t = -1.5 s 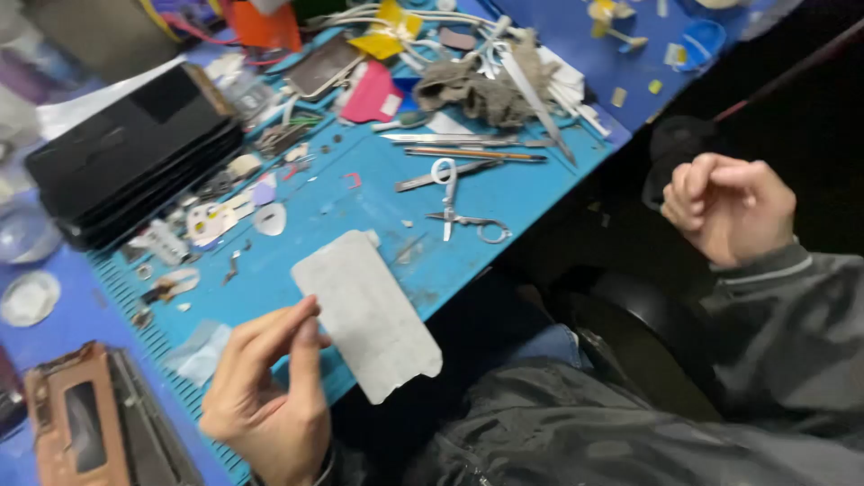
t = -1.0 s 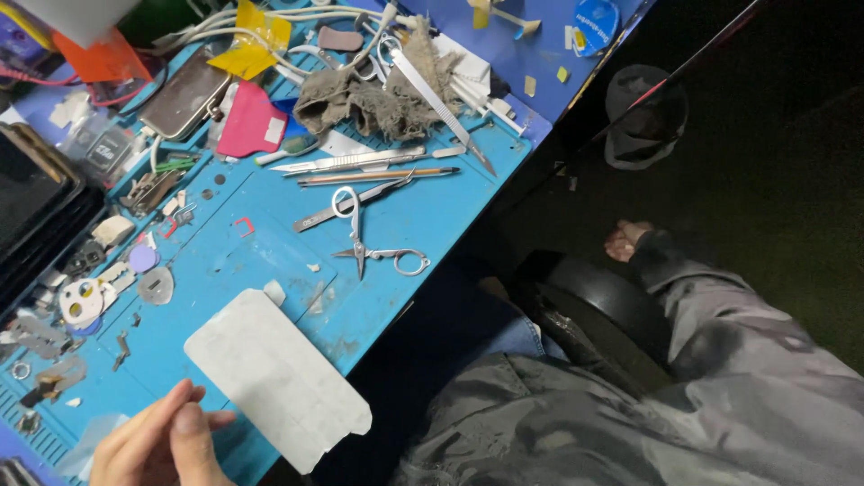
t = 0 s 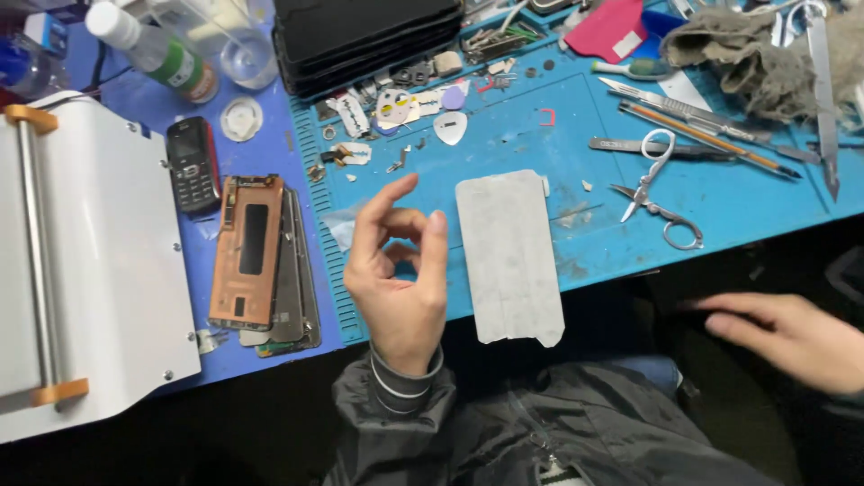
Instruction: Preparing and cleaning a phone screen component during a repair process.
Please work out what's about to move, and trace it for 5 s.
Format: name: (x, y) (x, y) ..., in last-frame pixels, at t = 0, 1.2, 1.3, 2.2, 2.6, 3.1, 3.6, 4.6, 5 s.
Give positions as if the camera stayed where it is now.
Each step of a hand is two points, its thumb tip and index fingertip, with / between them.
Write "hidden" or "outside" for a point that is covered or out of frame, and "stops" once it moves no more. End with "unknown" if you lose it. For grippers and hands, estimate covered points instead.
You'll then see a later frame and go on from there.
grey phone screen panel: (510, 258) (392, 226) (401, 227) (485, 274) (484, 239) (492, 239) (485, 233) stops
left hand: (440, 220)/(414, 176) (373, 221)/(362, 186) (383, 223)/(374, 191) (458, 247)/(448, 248) (486, 241)/(503, 250) (482, 246)/(486, 231) (475, 239)/(479, 225) stops
right hand: (723, 316)/(707, 316) (595, 173)/(585, 130) (572, 183)/(559, 143) (552, 193)/(550, 178) (623, 177)/(630, 156) (766, 251)/(743, 245) (789, 256)/(781, 237) (599, 188)/(591, 177) (587, 189)/(597, 154)

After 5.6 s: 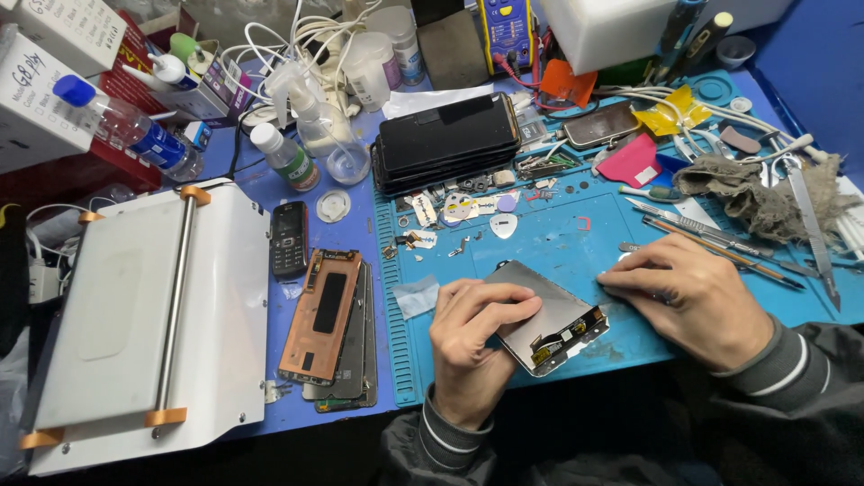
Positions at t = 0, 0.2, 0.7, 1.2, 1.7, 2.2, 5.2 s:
grey phone screen panel: (543, 315) (544, 315) (547, 317) (544, 316) (540, 314) (534, 313) (509, 329)
left hand: (531, 320)/(539, 306) (534, 321)/(540, 308) (535, 324)/(541, 309) (535, 323)/(540, 307) (535, 325)/(536, 307) (525, 318)/(532, 303) (512, 340)/(513, 312)
right hand: (627, 299)/(604, 282) (620, 303)/(598, 282) (613, 298)/(593, 274) (609, 305)/(587, 271) (616, 294)/(606, 275) (621, 292)/(608, 272) outside

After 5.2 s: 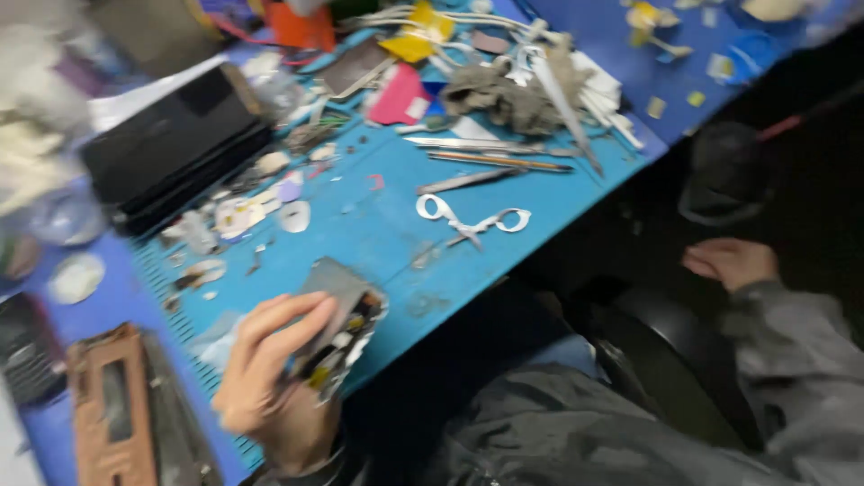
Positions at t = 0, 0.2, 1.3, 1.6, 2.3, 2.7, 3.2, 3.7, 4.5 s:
grey phone screen panel: (335, 324) (303, 324) (383, 315) (357, 312) (340, 309) (310, 314) (364, 323) (392, 258) (334, 251)
left hand: (342, 334)/(332, 305) (285, 354)/(298, 326) (374, 319)/(362, 309) (354, 320)/(336, 309) (340, 316)/(319, 301) (316, 324)/(287, 310) (298, 343)/(328, 361) (331, 325)/(268, 271) (329, 350)/(302, 279)
right hand: (703, 250)/(703, 251) (693, 291)/(695, 301) unknown

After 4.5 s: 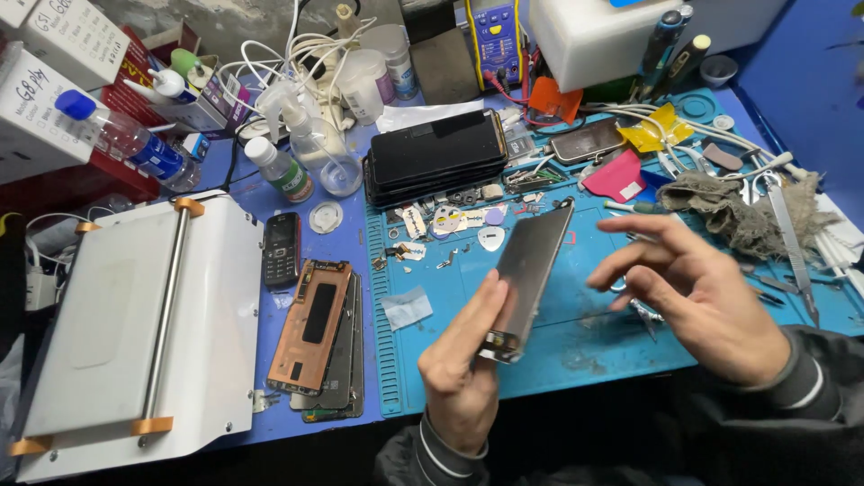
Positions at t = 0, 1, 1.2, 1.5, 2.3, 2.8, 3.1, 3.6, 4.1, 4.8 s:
grey phone screen panel: (527, 279) (559, 323) (536, 322) (528, 316) stops
roll of masking tape: hidden hidden hidden hidden outside (609, 294) (563, 287) (575, 280) (581, 276) (574, 279)
left hand: (504, 360)/(508, 292) (560, 360)/(536, 282) (550, 362)/(521, 286) (558, 374)/(521, 295) (535, 338)/(535, 307) (552, 345)/(523, 285) (578, 360)/(520, 273) (557, 340)/(545, 330) (565, 334)/(545, 304) (562, 336)/(529, 331)
right hand: (629, 274)/(604, 226) (598, 321)/(578, 278) (790, 475)/(736, 432) outside outside (659, 374)/(635, 331) (621, 358)/(590, 326) (603, 336)/(584, 315) stops

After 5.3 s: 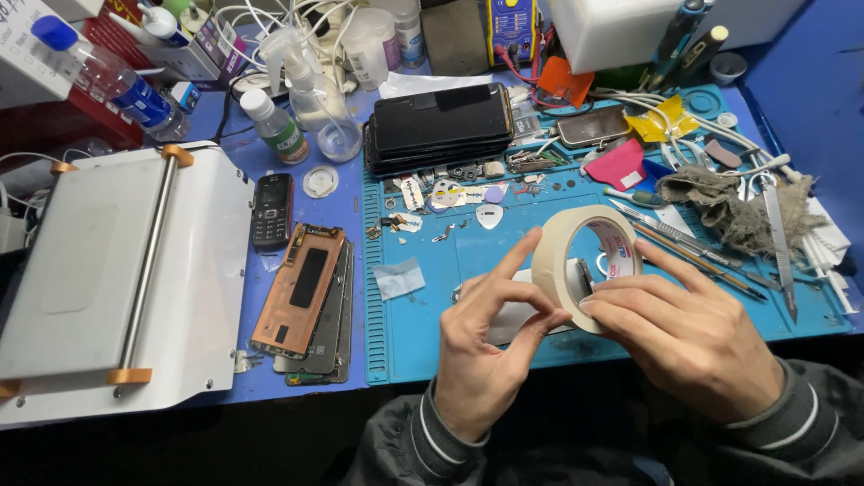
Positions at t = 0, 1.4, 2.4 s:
roll of masking tape: (587, 267) (577, 290) (631, 276)
left hand: (566, 327)/(550, 321) (557, 318)/(540, 260) (555, 296)/(544, 297)
right hand: (609, 327)/(593, 308) (608, 367)/(592, 322) (585, 309)/(581, 286)

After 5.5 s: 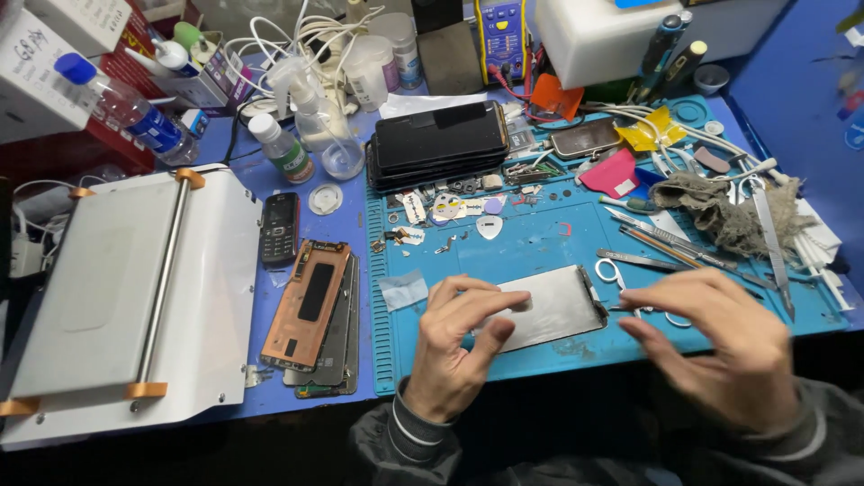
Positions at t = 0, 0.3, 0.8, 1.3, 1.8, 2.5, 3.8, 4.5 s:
small piece of masking tape: hidden hidden hidden (563, 292) (549, 289) (545, 295) (546, 298) (535, 315)
left hand: (519, 325)/(527, 300) (527, 336)/(532, 306) (530, 344)/(531, 309) (446, 284)/(450, 294) (485, 294)/(487, 286) (485, 294)/(487, 288) (538, 339)/(513, 274) (527, 325)/(518, 318)
right hand: (630, 329)/(640, 294) (546, 311)/(543, 295) (537, 320)/(528, 284) (577, 305)/(581, 268) (562, 298)/(559, 271) (560, 303)/(556, 277) (574, 304)/(575, 288) (562, 316)/(572, 304)

